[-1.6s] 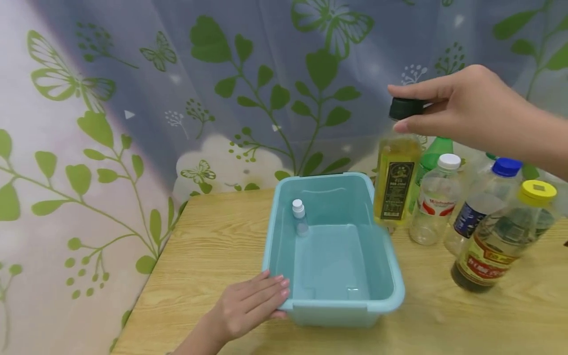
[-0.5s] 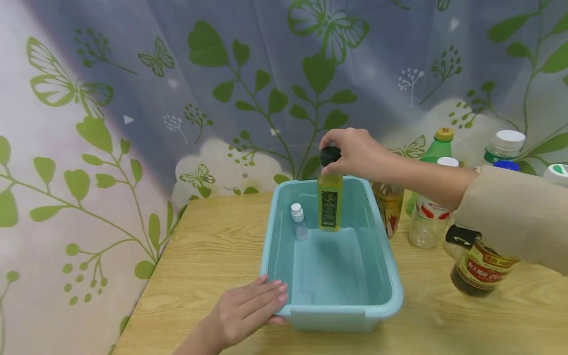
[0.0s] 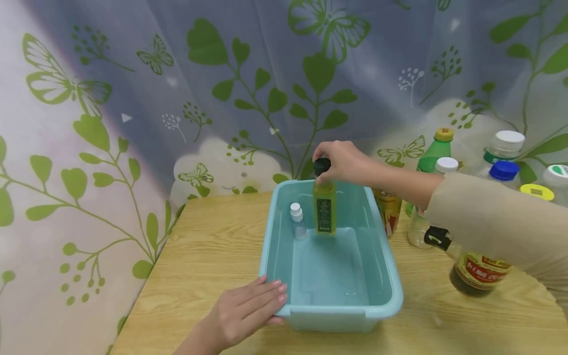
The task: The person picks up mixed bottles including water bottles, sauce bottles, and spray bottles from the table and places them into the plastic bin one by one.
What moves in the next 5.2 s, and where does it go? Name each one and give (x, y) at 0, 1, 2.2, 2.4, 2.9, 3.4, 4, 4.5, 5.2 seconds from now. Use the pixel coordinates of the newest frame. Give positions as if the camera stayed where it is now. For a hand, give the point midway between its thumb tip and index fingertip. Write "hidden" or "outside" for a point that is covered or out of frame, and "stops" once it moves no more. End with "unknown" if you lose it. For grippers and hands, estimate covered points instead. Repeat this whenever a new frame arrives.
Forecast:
small olive oil bottle with dark cap: (325, 203) (314, 211) stops
right hand: (315, 172) (302, 184) (312, 169) (317, 164) (323, 160) (344, 158) (402, 147) (448, 154) (507, 165)

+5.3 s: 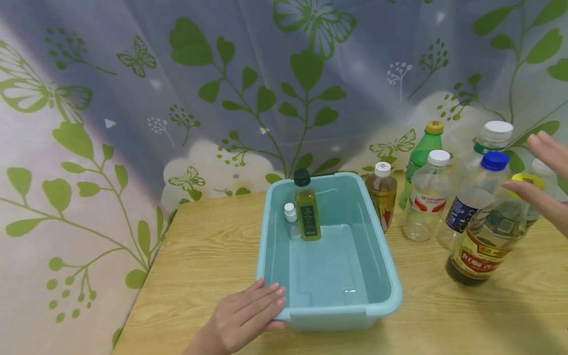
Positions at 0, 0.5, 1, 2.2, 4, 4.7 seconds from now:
dark vinegar bottle with yellow cap: (489, 238) (489, 238) (489, 238) (479, 233) (430, 154) hidden
right hand: (503, 160) (505, 181) (496, 183) (485, 178) (451, 71) unknown

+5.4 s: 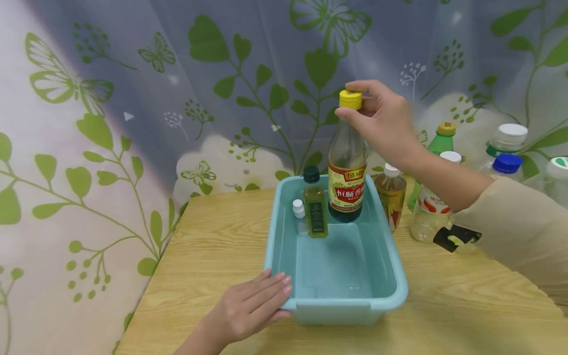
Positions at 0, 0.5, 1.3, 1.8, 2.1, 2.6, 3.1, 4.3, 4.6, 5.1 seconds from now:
dark vinegar bottle with yellow cap: (348, 168) (342, 186) (341, 200) stops
right hand: (339, 105) (333, 142) (335, 158) (335, 162) (341, 157) (358, 139) (390, 133) (425, 160) (421, 168) (422, 166)

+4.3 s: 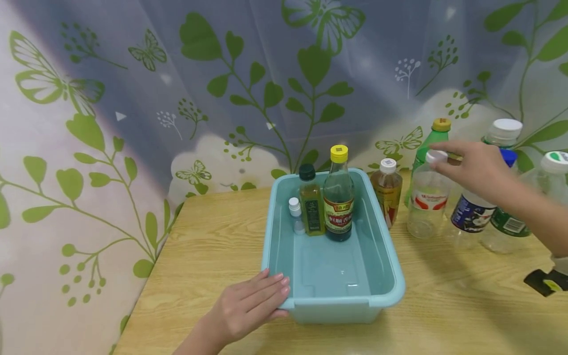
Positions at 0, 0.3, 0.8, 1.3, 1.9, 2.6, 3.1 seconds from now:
clear water bottle with red and white label: (429, 196) (424, 199) (428, 200) (436, 191) (451, 174) (455, 147) hidden
right hand: (420, 157) (417, 165) (417, 163) (431, 151) (457, 124) (462, 87) unknown

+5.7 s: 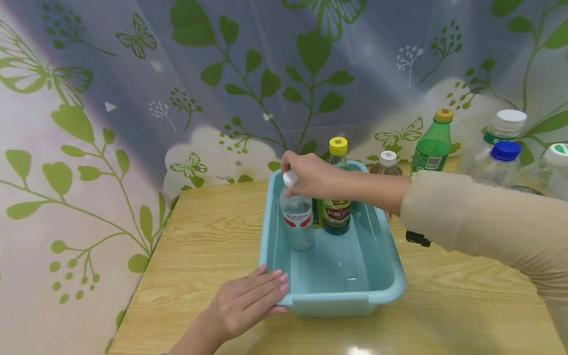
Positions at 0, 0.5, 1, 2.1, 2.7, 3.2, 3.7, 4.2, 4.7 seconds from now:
right hand: (285, 185) (282, 185) (285, 176) (323, 139) (364, 102) (390, 91) (383, 113) (374, 135) (372, 150)

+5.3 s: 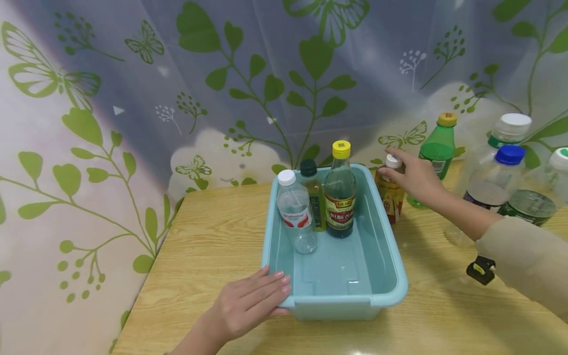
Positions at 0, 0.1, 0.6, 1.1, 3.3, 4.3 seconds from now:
amber bottle with white cap and yellow-red label: (390, 191) (391, 191) (395, 195) (406, 194) (413, 147) (350, 196)
right hand: (376, 160) (377, 160) (382, 161) (391, 156) (413, 105) (329, 157)

